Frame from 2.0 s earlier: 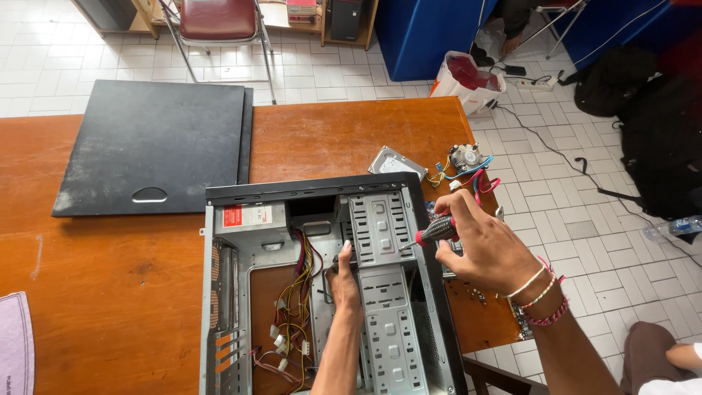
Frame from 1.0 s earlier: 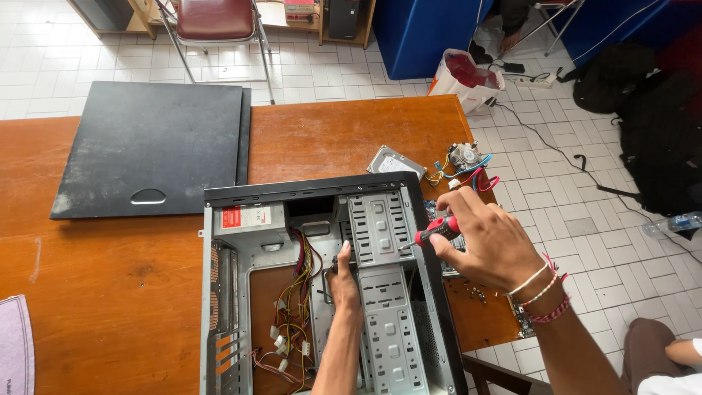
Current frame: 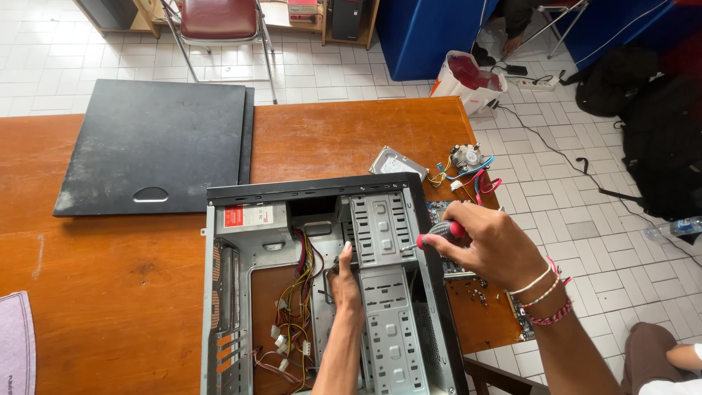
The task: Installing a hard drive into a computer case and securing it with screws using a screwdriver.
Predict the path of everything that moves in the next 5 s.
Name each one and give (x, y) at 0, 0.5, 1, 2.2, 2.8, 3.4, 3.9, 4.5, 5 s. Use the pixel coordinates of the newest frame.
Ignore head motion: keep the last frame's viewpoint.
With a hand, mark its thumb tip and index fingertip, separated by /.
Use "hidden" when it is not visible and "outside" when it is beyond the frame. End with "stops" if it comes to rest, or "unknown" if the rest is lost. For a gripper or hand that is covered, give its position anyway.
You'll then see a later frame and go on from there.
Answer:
left hand: (352, 239)/(343, 262) (351, 238)/(343, 260) (350, 238)/(342, 260) (350, 238)/(344, 260) (350, 238)/(344, 259) (349, 250)/(344, 244) (347, 248)/(342, 242) (361, 249)/(329, 259) (360, 248)/(334, 257)
right hand: (429, 239)/(444, 225) (441, 251)/(431, 222) (426, 237)/(447, 224) (429, 230)/(449, 221) (443, 242)/(437, 220) (422, 235)/(450, 221) (434, 246)/(437, 225) (427, 244)/(437, 223) (416, 240)/(437, 221)

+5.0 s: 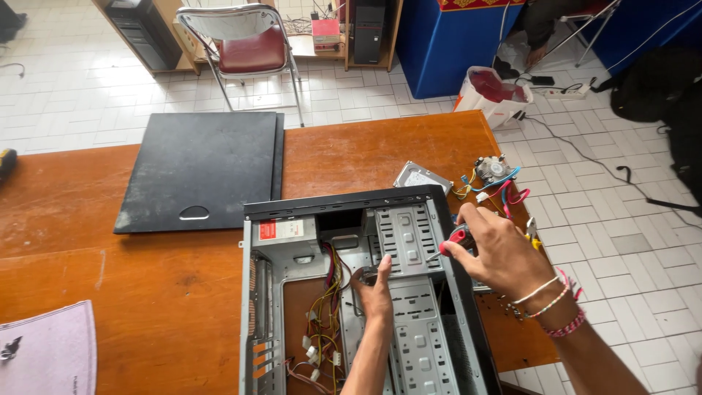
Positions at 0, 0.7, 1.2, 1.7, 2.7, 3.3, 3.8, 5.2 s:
red and black screwdriver: (453, 241) (455, 241) (455, 241) (562, 264) hidden hidden hidden hidden
right hand: (443, 250)/(463, 230) (444, 252)/(461, 236) (448, 248)/(458, 230) (565, 263)/(596, 265) (521, 334)/(520, 329) (529, 333)/(529, 329) (527, 330)/(527, 326) (510, 307)/(507, 303)

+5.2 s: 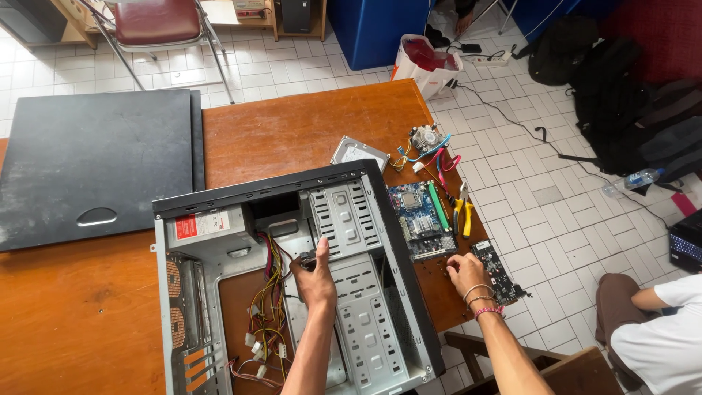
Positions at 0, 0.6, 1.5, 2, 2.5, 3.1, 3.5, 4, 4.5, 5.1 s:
red and black screwdriver: hidden hidden hidden hidden hidden hidden hidden (401, 188) (360, 221) (357, 221)
right hand: (449, 270)/(446, 266) (445, 266)/(441, 261) (356, 248)/(358, 244) (339, 244)/(345, 243) (343, 243)/(344, 244) (340, 243)/(341, 242) (340, 242)/(341, 243) (404, 196)/(400, 170) (370, 220)/(365, 199) (365, 220)/(358, 201)

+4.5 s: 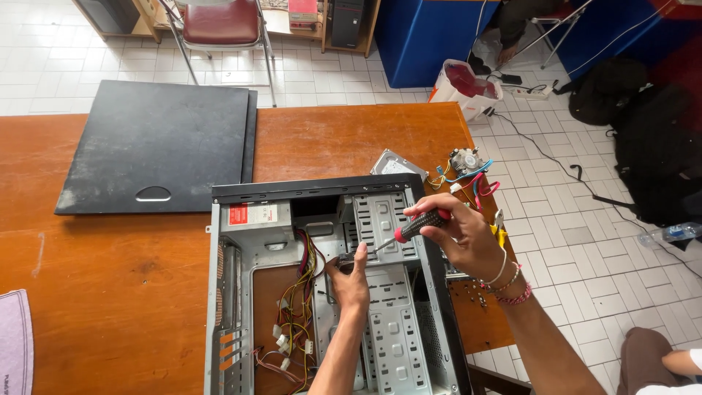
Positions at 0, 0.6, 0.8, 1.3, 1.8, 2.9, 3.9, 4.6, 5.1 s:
red and black screwdriver: (410, 229) (408, 228) (408, 228) (405, 232) (406, 235) (403, 234) (397, 233) stops
right hand: (420, 229)/(418, 208) (415, 228)/(411, 210) (415, 229)/(411, 210) (414, 234)/(409, 215) (414, 237)/(408, 221) (409, 237)/(402, 221) (393, 243)/(392, 220) (402, 238)/(398, 219) (395, 245)/(406, 213)

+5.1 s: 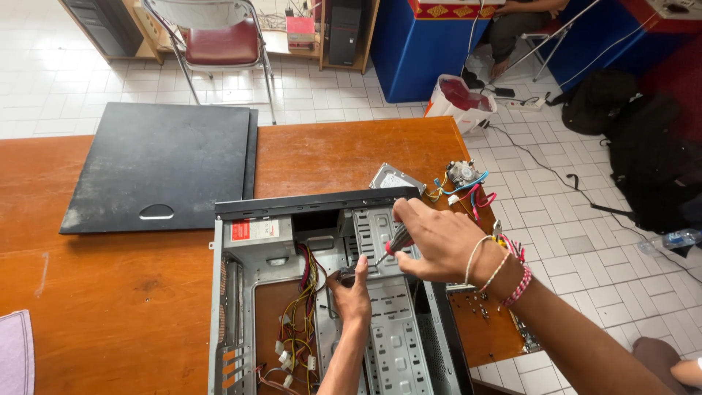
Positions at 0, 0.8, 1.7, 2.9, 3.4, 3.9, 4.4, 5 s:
right hand: (395, 257)/(405, 226) (403, 253)/(404, 227) (407, 246)/(395, 230) (381, 237)/(415, 230) (407, 251)/(402, 233) (385, 245)/(406, 212) (382, 243)/(413, 227) (389, 254)/(395, 232)

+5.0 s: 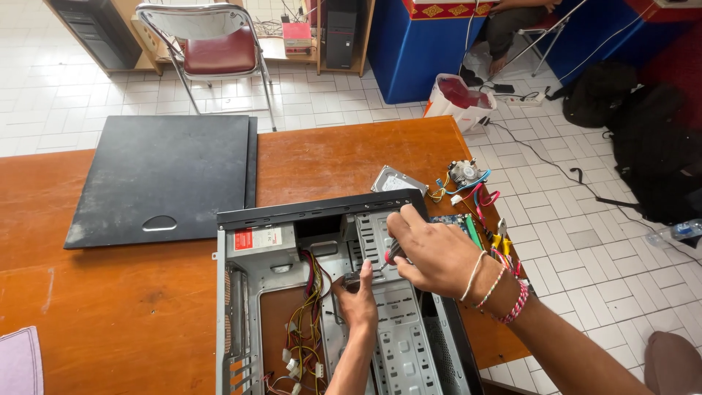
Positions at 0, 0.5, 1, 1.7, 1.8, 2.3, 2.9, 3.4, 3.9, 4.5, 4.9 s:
right hand: (394, 259)/(399, 236) (384, 246)/(407, 217) (401, 249)/(407, 227) (416, 253)/(410, 238) (407, 254)/(410, 237) (410, 262)/(411, 236) (392, 255)/(423, 236) (402, 263)/(406, 239) (413, 265)/(410, 236) (390, 242)/(424, 235) (408, 257)/(405, 241)

